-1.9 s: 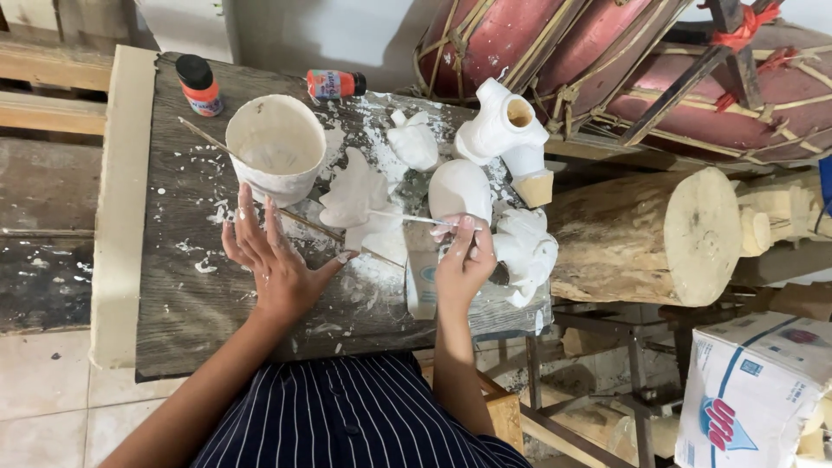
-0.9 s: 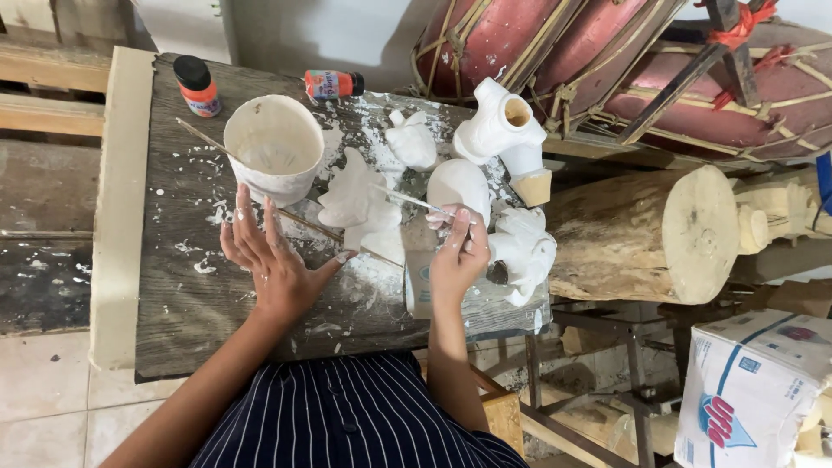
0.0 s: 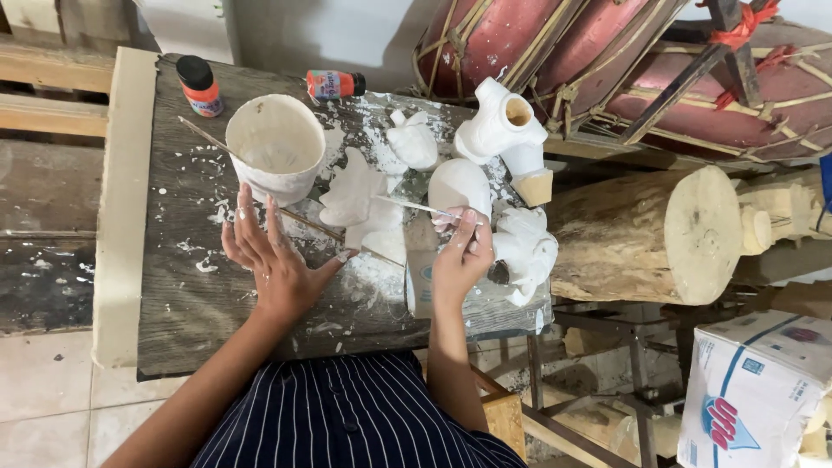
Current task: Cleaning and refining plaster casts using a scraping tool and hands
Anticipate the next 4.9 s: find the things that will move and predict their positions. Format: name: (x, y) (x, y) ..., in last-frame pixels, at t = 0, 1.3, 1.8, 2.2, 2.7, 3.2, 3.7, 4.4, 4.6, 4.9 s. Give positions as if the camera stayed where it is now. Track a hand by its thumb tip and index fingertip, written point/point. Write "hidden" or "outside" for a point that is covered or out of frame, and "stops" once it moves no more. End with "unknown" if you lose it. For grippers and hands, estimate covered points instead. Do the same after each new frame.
thin white brush: (419, 207) (427, 201) (421, 196) (411, 194) (412, 216) (398, 223) (402, 214) (395, 225) (396, 231) (392, 224)
right hand: (477, 215)/(450, 219) (473, 211)/(450, 208) (460, 207)/(438, 205) (456, 203)/(431, 206) (456, 211)/(429, 220) (439, 217)/(417, 223) (423, 209)/(405, 214) (435, 229)/(414, 228) (428, 230)/(409, 233) (421, 227)/(403, 236)

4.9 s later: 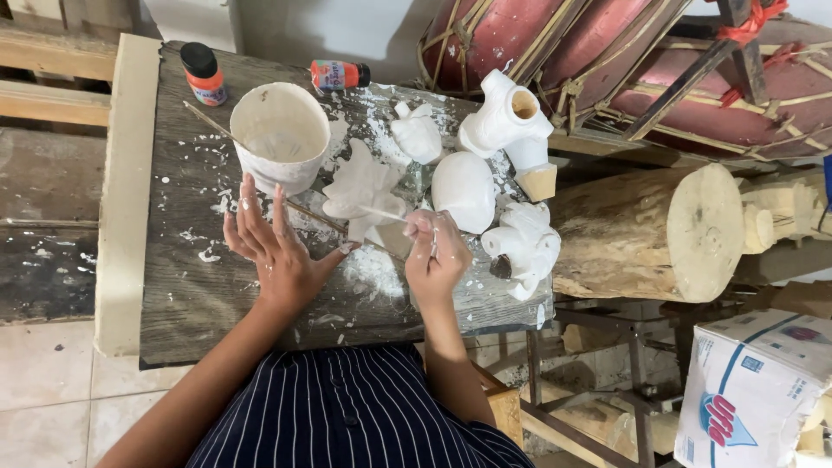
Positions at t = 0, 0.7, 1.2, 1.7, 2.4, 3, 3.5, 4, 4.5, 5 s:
thin white brush: (395, 217) (403, 226) (402, 231) (420, 230) (402, 239) (418, 233) (426, 230) (403, 249) (401, 250) (425, 243)
right hand: (425, 220)/(406, 229) (442, 227)/(421, 229) (445, 236)/(423, 240) (461, 242)/(440, 241) (448, 246)/(429, 247) (452, 250)/(433, 243) (475, 257)/(455, 250) (438, 267)/(421, 258) (432, 268)/(413, 265) (462, 269)/(445, 262)

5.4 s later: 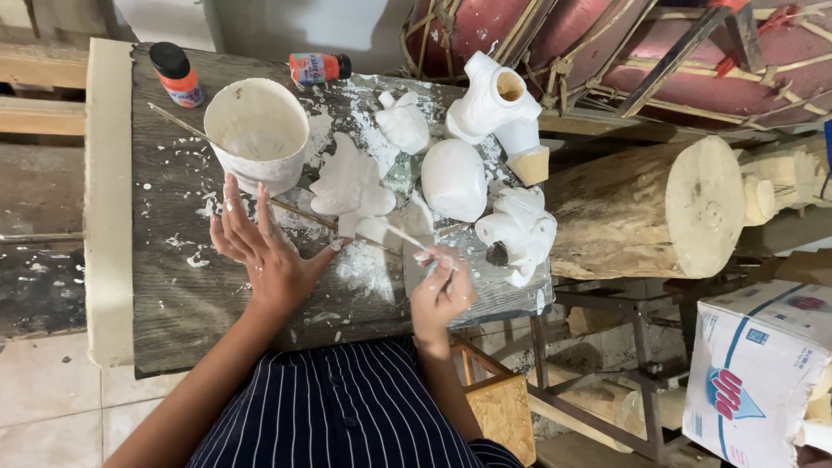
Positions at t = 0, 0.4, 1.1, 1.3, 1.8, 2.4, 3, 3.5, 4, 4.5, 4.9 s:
thin white brush: (410, 239) (406, 241) (325, 135) (294, 134) stops
wavy plaster figurine head: (348, 181) (348, 181) (348, 181) (348, 181) (345, 177) (347, 179) (363, 186) (372, 193) (365, 185) (354, 180) (355, 175)
left hand: (335, 237)/(260, 189) (333, 238)/(259, 190) (343, 240)/(258, 191) (338, 242)/(259, 191) (346, 244)/(264, 195) (341, 244)/(296, 209) (332, 255)/(321, 260) (327, 251)/(349, 260) (316, 247)/(348, 248) (334, 228)/(379, 227) (332, 239)/(373, 223)
right hand: (446, 258)/(430, 250) (443, 255)/(422, 250) (374, 141)/(351, 130) (398, 105)/(366, 84) (360, 127)/(339, 124) (379, 127)/(346, 118) (406, 152)/(391, 118) (392, 188)/(402, 132) (397, 179)/(401, 128) (403, 163)/(389, 124) (397, 153)/(378, 118)

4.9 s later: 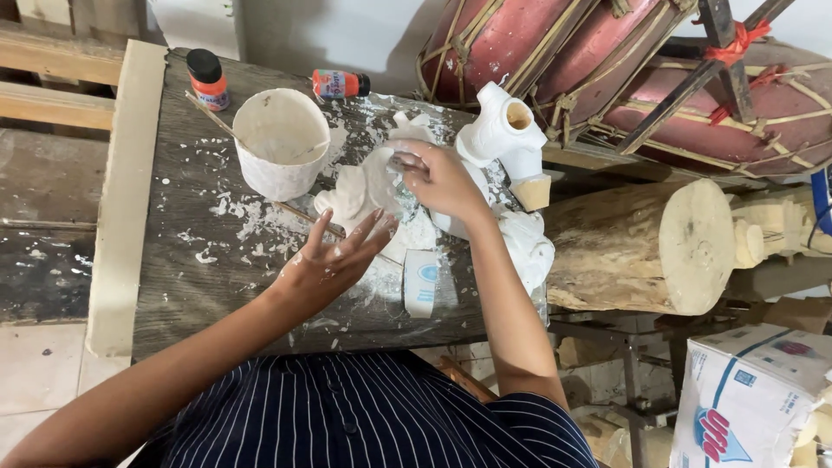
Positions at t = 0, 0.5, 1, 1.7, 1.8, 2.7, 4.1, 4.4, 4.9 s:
thin white brush: (316, 147) (316, 147) (316, 147) (320, 148) (325, 165) (338, 203) (429, 210) (422, 206) (418, 206)
white cup of plaster: (281, 140) (281, 140) (281, 140) (281, 140) (290, 149) (309, 192) (304, 177) (294, 153) (288, 148)
left hand: (336, 251)/(377, 239) (346, 258)/(377, 238) (339, 249)/(381, 232) (312, 192)/(228, 152) (327, 200)/(245, 135) (333, 226)/(308, 179) (329, 213)/(279, 152) (318, 189)/(261, 133) (328, 205)/(262, 167)
right hand: (406, 174)/(390, 140) (401, 182)/(390, 153) (404, 180)/(395, 152) (331, 162)/(324, 136) (336, 174)/(326, 161) (337, 214)/(336, 207) (492, 225)/(486, 224) (475, 213)/(469, 209) (455, 222)/(448, 220)

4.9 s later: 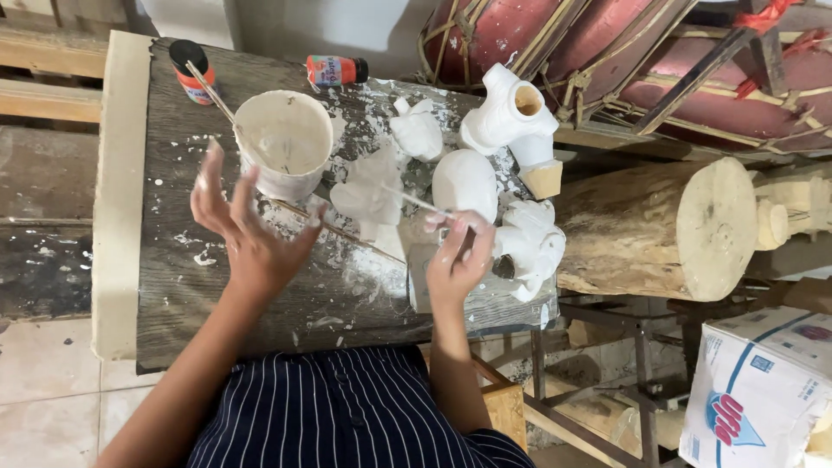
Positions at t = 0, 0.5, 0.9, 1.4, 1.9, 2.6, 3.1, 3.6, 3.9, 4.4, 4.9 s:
thin white brush: (421, 203) (428, 209) (427, 199) (433, 213) (426, 215) (431, 202) (404, 140) (293, 124) (307, 135) (422, 187) (428, 192)
left hand: (326, 204)/(254, 168) (360, 253)/(361, 219) (359, 250)/(359, 210) (354, 248)/(352, 208) (354, 248)/(350, 207) (353, 247)/(349, 207) (353, 246)/(349, 205) (353, 257)/(350, 206) (351, 248)/(346, 206) (347, 244)/(341, 200) (340, 245)/(335, 208)
right hand: (461, 219)/(453, 216) (476, 218)/(467, 210) (481, 209)/(472, 206) (472, 228)/(463, 223) (473, 227)/(462, 225) (476, 217)/(467, 213) (473, 152)/(456, 145) (289, 128)/(297, 135) (307, 124)/(299, 136) (481, 182)/(463, 182) (469, 193)/(449, 193)

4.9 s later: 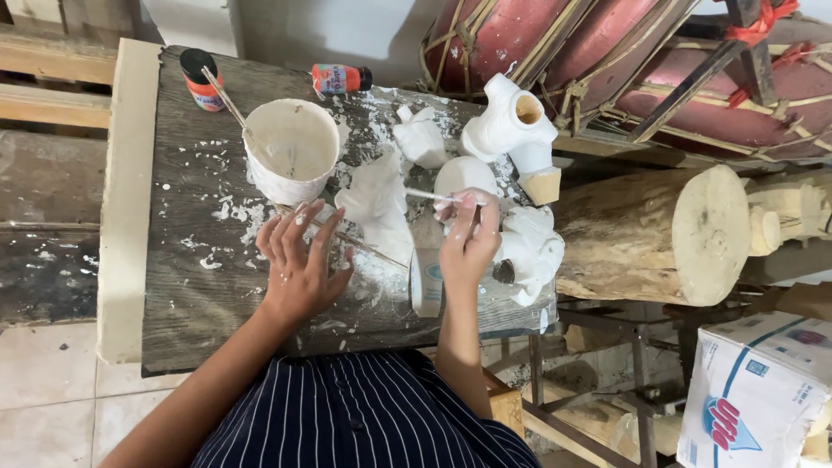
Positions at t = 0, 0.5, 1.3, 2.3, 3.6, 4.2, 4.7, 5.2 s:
thin white brush: (432, 196) (431, 199) (436, 207) (415, 202) (434, 231) (426, 231) (425, 214) (424, 203)
right hand: (473, 197)/(453, 197) (474, 204)/(456, 204) (483, 214)/(466, 214) (455, 208)/(440, 212) (476, 234)/(457, 235) (475, 239)/(457, 240) (465, 223)/(452, 221) (472, 210)/(457, 209)

